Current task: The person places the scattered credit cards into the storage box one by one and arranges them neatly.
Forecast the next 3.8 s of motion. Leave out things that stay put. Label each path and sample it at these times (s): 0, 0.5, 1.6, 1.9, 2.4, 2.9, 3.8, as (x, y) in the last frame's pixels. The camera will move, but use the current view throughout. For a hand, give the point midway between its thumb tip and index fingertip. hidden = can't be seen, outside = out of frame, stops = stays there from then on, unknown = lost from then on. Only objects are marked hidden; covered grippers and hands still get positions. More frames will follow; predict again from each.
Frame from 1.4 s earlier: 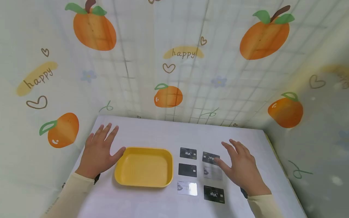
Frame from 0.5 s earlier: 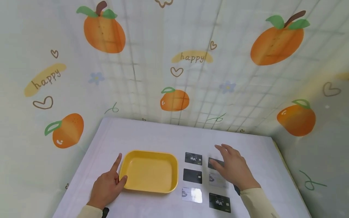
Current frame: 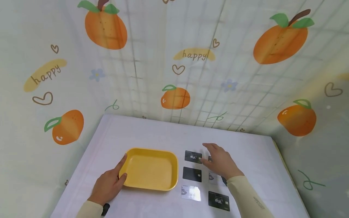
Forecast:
black VIP card: (193, 157) (193, 157) (193, 157) (193, 158) (193, 158) (192, 158) (182, 148)
left hand: (140, 162) (138, 161) (139, 157) stops
right hand: (212, 150) (206, 154) (205, 157) (205, 156) (205, 157) (205, 157) (197, 149)

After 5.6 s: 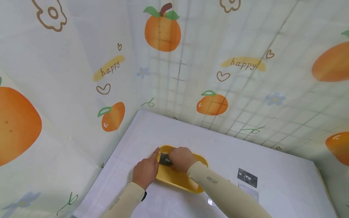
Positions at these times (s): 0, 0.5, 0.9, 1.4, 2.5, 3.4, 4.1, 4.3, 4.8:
black VIP card: (248, 178) (248, 178) (248, 178) (248, 178) (248, 178) (249, 175) (252, 176) (252, 176) (235, 167)
right hand: (184, 161) (184, 162) (192, 160) (235, 159) (266, 177) (264, 179) (266, 180) (265, 179) (248, 170)

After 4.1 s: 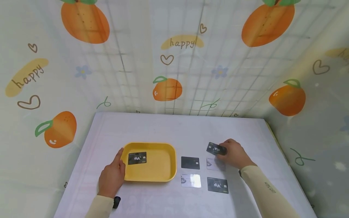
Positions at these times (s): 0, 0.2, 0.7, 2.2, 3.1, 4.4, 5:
black VIP card: (216, 149) (216, 149) (199, 146) (157, 156) (157, 157) stops
right hand: (227, 149) (227, 149) (209, 146) (169, 155) (170, 156) (203, 178) (204, 180)

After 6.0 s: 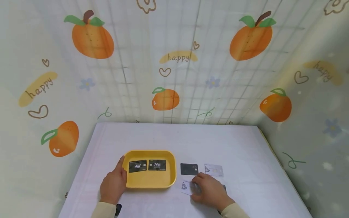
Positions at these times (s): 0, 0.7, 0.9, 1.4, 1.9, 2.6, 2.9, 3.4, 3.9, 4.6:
silver card: (190, 188) (194, 181) (194, 174) (171, 165) (149, 168) (137, 175) (136, 176) (137, 176) stops
right hand: (202, 187) (205, 179) (202, 172) (180, 163) (159, 165) (150, 170) (149, 171) (151, 169) (174, 154) (225, 176)

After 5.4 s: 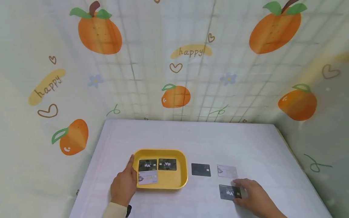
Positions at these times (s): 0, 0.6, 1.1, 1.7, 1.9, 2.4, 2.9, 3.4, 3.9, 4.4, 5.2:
black VIP card: (230, 193) (232, 192) (231, 193) (211, 177) (200, 172) (178, 171) (171, 173) (169, 176) (169, 177) stops
right hand: (241, 189) (241, 192) (239, 193) (221, 175) (211, 171) (191, 169) (183, 171) (184, 175) (183, 175) (185, 161) (212, 170)

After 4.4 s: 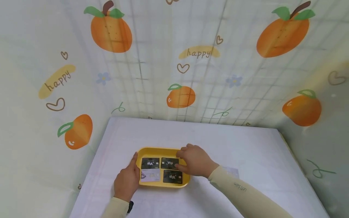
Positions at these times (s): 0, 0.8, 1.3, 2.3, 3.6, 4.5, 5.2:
yellow plastic tray: (163, 168) (163, 168) (163, 168) (163, 168) (192, 178) stops
plain black chip card: (205, 169) (205, 172) (207, 174) (211, 173) (184, 165) (173, 176) (174, 176)
left hand: (150, 156) (151, 158) (152, 159) (152, 159) (177, 166) stops
right hand: (188, 161) (215, 171) (217, 173) (222, 171) (196, 162) (188, 174) (188, 175)

